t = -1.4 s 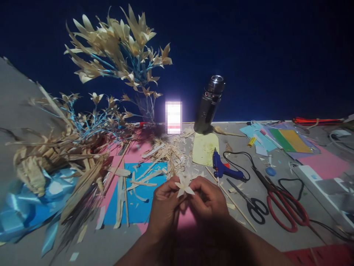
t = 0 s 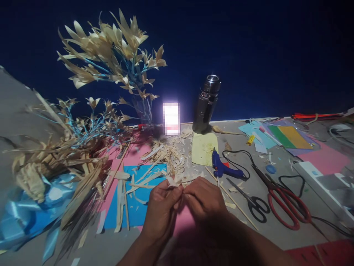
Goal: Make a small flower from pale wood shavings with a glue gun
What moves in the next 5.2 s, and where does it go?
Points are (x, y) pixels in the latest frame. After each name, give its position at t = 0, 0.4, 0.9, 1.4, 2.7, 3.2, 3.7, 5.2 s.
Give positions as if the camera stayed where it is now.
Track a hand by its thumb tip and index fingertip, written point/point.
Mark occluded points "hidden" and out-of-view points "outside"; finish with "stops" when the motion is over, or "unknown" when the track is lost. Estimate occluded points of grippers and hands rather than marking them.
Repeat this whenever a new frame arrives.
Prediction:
small pale wood-shaving flower: (175, 183) (178, 186) (178, 179) (180, 181) (177, 183) (179, 193) (179, 180) (155, 172)
left hand: (185, 187)/(181, 189) (190, 192)/(184, 184) (186, 187)/(183, 180) (183, 184)/(183, 189) (183, 190)/(186, 197) (186, 195)/(189, 196) (187, 186)/(184, 193) (167, 175)/(168, 180)
right hand: (188, 194)/(184, 203) (187, 193)/(190, 200) (190, 193)/(189, 198) (191, 192)/(190, 199) (191, 189)/(188, 200) (192, 190)/(185, 194) (187, 193)/(188, 201) (184, 201)/(187, 204)

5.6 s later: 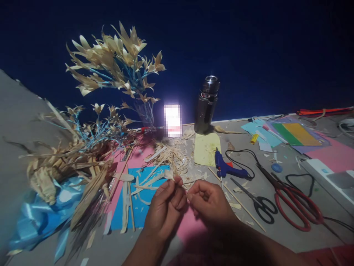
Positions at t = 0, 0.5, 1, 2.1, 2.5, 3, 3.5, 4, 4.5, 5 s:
small pale wood-shaving flower: (171, 174) (170, 175) (169, 175) (174, 178) (174, 177) (176, 178) stops
left hand: (177, 180)/(181, 181) (177, 180)/(181, 179) (177, 180)/(181, 179) (183, 182)/(186, 181) (181, 182)/(184, 181) (182, 182)/(185, 182) (184, 183)/(187, 185) (183, 183)/(186, 183) (182, 183)/(186, 184) (186, 185)/(186, 185)
right hand: (187, 198)/(191, 202) (187, 198)/(190, 202) (188, 198)/(190, 202) (184, 192)/(190, 198) (183, 192)/(190, 199) (184, 192)/(191, 199) (185, 191)/(190, 199) (184, 193)/(192, 200) stops

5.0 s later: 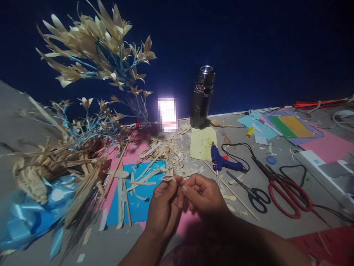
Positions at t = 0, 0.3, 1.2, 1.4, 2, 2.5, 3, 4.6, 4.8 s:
left hand: (180, 180)/(181, 180) (182, 180)/(184, 184) (180, 180)/(180, 183) (180, 181)/(177, 186) (185, 185)/(182, 191) (184, 187)/(182, 180) (183, 183)/(181, 184) (179, 180)/(177, 181) (183, 183)/(179, 183)
right hand: (180, 190)/(187, 196) (180, 187)/(186, 196) (184, 187)/(184, 195) (186, 189)/(185, 198) (183, 196)/(186, 203) (190, 184)/(187, 195) (187, 188)/(186, 200) (181, 193)/(184, 197) (181, 192)/(186, 198)

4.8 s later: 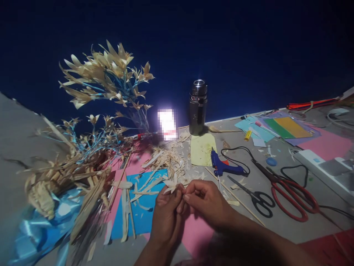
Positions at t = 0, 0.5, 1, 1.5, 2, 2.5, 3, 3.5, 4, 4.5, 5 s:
small pale wood-shaving flower: (173, 184) (178, 197) (177, 191) (182, 191) (179, 181) (179, 180) (178, 182) (173, 187) (171, 188) (178, 178) (159, 155)
left hand: (184, 189)/(181, 189) (188, 195)/(184, 188) (179, 193)/(177, 189) (180, 196)/(183, 195) (182, 187)/(178, 186) (182, 184)/(178, 190) (182, 187)/(177, 188) (184, 192)/(180, 189) (180, 194)/(176, 194) (184, 188)/(183, 187) (176, 173)/(174, 176)
right hand: (183, 198)/(188, 204) (188, 189)/(187, 198) (186, 191)/(183, 197) (184, 192)/(182, 201) (188, 189)/(186, 198) (183, 193)/(184, 198) (184, 193)/(182, 202) (186, 193)/(184, 202) (184, 194)/(181, 205) (187, 188)/(185, 194) (186, 193)/(183, 200)

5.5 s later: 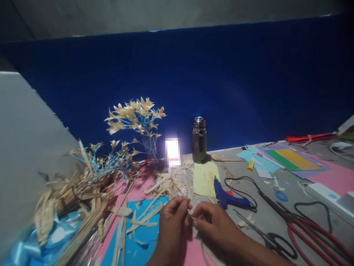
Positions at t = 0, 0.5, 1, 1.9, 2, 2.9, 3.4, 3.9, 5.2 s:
small pale wood-shaving flower: (168, 178) (189, 158) (183, 169) (219, 132) (220, 134) (237, 144) (236, 141) (218, 146) (219, 152)
left hand: (189, 199)/(188, 203) (194, 206)/(192, 208) (199, 212)/(199, 214) (199, 209)/(196, 214) (199, 209)/(196, 214) unknown
right hand: (198, 226)/(194, 227) (201, 209)/(201, 213) (204, 201)/(205, 206) (238, 162)/(239, 164) (239, 162)/(240, 164) (239, 149)/(235, 151) (235, 152)/(232, 152) (243, 165)/(245, 161) (210, 216)/(206, 220)

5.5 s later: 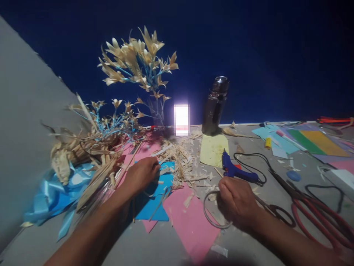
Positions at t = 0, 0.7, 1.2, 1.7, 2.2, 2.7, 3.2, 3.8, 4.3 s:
thin pale shaving strip: hidden (158, 153) (168, 168) (193, 186) (195, 199) (197, 194) (165, 194) (193, 186) (196, 190)
left hand: (158, 166)/(157, 172) (151, 155)/(152, 156) (167, 163)/(166, 165) (194, 180)/(188, 184) (193, 188)/(191, 191) (200, 189)/(193, 195) (168, 176)/(159, 180) (185, 170)/(185, 176) (202, 191)/(200, 203)
right hand: (222, 184)/(224, 200) (208, 181)/(208, 183) (199, 173)/(200, 177) (194, 188)/(197, 193) (199, 191)/(197, 196) (199, 190)/(200, 195) (201, 175)/(203, 179) (197, 176)/(196, 179) (195, 183)/(192, 184)

